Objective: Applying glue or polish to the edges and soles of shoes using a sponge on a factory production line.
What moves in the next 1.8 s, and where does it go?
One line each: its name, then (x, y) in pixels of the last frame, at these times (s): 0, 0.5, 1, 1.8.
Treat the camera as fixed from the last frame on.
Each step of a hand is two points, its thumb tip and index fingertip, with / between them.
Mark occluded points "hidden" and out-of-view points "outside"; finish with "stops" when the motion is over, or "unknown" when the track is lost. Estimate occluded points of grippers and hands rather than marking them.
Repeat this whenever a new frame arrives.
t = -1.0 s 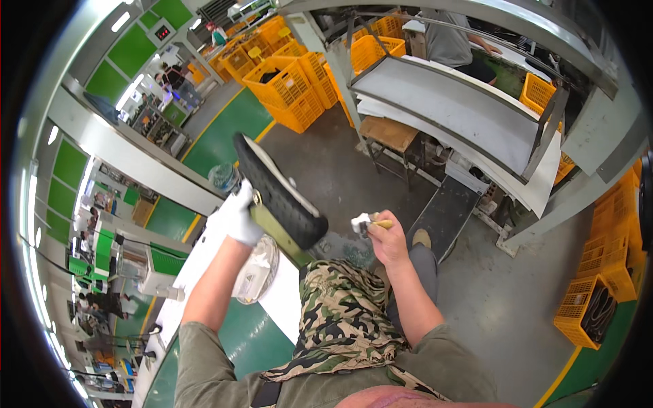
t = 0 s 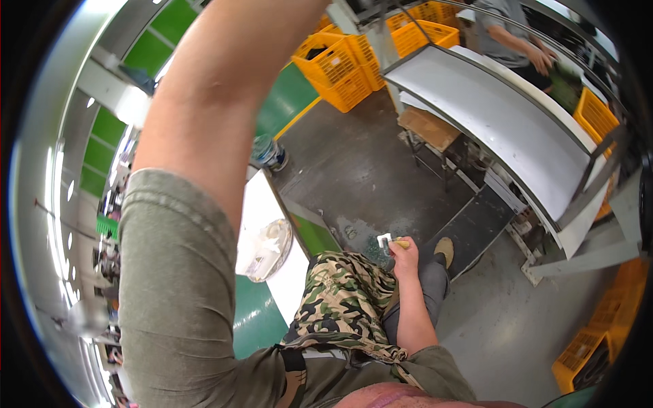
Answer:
small glue brush with yellow handle: (391, 242) (400, 243) (398, 236) (294, 220)
left hand: outside (341, 277)/(348, 252) (296, 312)/(298, 317) (301, 287)/(305, 292)
right hand: (394, 244)/(401, 242) (403, 240)/(407, 240) (405, 234)/(406, 233) (293, 220)/(297, 216)

